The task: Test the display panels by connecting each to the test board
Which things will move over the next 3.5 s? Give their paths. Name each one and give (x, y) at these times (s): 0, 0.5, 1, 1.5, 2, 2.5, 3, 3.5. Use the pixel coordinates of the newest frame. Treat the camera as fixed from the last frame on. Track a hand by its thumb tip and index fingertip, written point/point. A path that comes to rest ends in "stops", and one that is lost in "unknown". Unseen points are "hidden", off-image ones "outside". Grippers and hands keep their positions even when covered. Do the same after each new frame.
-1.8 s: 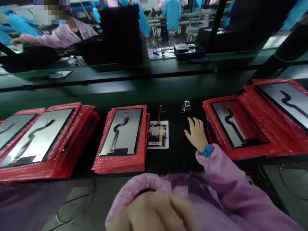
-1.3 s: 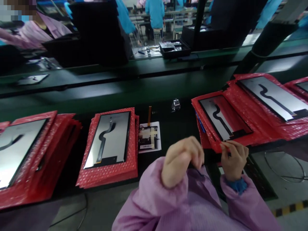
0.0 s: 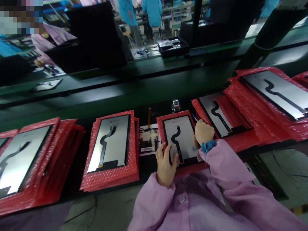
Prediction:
blue pen: (196, 120) (203, 160) (201, 158) (199, 156) (237, 152) (257, 123) (263, 132) (196, 147)
blue pen cap: hidden (190, 172) (169, 155) (172, 152) (172, 152) (171, 152) (173, 156) (182, 160)
left hand: (174, 154)/(171, 145) (192, 175)/(193, 180) (171, 159)/(172, 167) (172, 154)/(175, 151) (172, 153)/(174, 151) (172, 154)/(174, 152) (174, 157)/(177, 153) (181, 161)/(187, 162)
right hand: (201, 125)/(201, 124) (192, 162)/(193, 171) unknown

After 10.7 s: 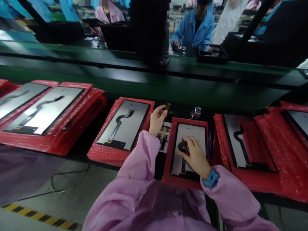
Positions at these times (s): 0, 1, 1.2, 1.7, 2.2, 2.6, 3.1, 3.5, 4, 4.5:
test board's orange ribbon cable: (167, 109) (176, 128) (177, 133) (178, 135) (178, 136) (178, 136) (179, 137) (178, 136) (167, 130) (167, 130)
left hand: (168, 110)/(165, 106) (174, 127)/(174, 130) (174, 131)/(176, 134) (176, 135)/(174, 139) (175, 135)/(174, 139) (176, 135)/(175, 139) (177, 137)/(175, 139) (178, 138)/(176, 139) (159, 147)/(162, 142) (161, 149)/(165, 141)
right hand: (180, 151)/(182, 138) (179, 142)/(182, 148) (179, 142)/(182, 147) (180, 139)/(182, 144) (180, 139)/(181, 144) (179, 139)/(180, 144) (178, 140)/(180, 144) (178, 139)/(179, 143) (201, 159)/(200, 152) (204, 169)/(204, 161)

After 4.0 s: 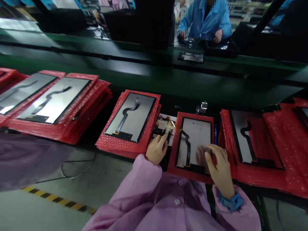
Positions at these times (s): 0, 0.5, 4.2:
display panel with black flex cable: (194, 145) (194, 145) (181, 129)
left hand: (165, 140)/(167, 136) (166, 142)/(170, 135) (157, 126)/(174, 121)
right hand: (206, 153)/(206, 146) (209, 163)/(209, 155) (212, 115)/(209, 120)

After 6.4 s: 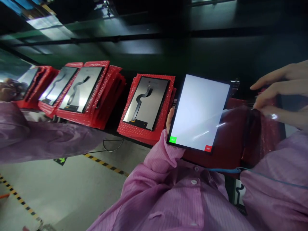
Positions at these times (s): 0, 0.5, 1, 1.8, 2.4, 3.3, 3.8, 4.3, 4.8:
display panel with black flex cable: hidden hidden (200, 115) (211, 121) (222, 128) (232, 132) (224, 130) (218, 128) (218, 128)
test board's orange ribbon cable: hidden hidden hidden (192, 99) (192, 99) (192, 99) (192, 99) (192, 99) (196, 111)
clear protective film: hidden (215, 122) (201, 115) hidden hidden hidden hidden hidden hidden

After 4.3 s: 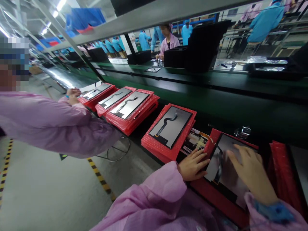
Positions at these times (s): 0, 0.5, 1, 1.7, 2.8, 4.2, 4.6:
display panel with black flex cable: (231, 168) (231, 168) (231, 168) (231, 168) (242, 168) (173, 128) (173, 128)
red bubble wrap sleeve: (227, 171) (227, 171) (227, 171) (227, 171) (242, 170) (172, 131) (172, 131)
test board's orange ribbon cable: (208, 137) (211, 143) (210, 146) (209, 146) (206, 127) stops
left hand: (208, 174)/(209, 162) (209, 141)/(211, 141) (209, 145)/(208, 149) (209, 144)/(207, 149) (219, 183)/(203, 147) (168, 141)/(170, 139) (245, 218)/(253, 224)

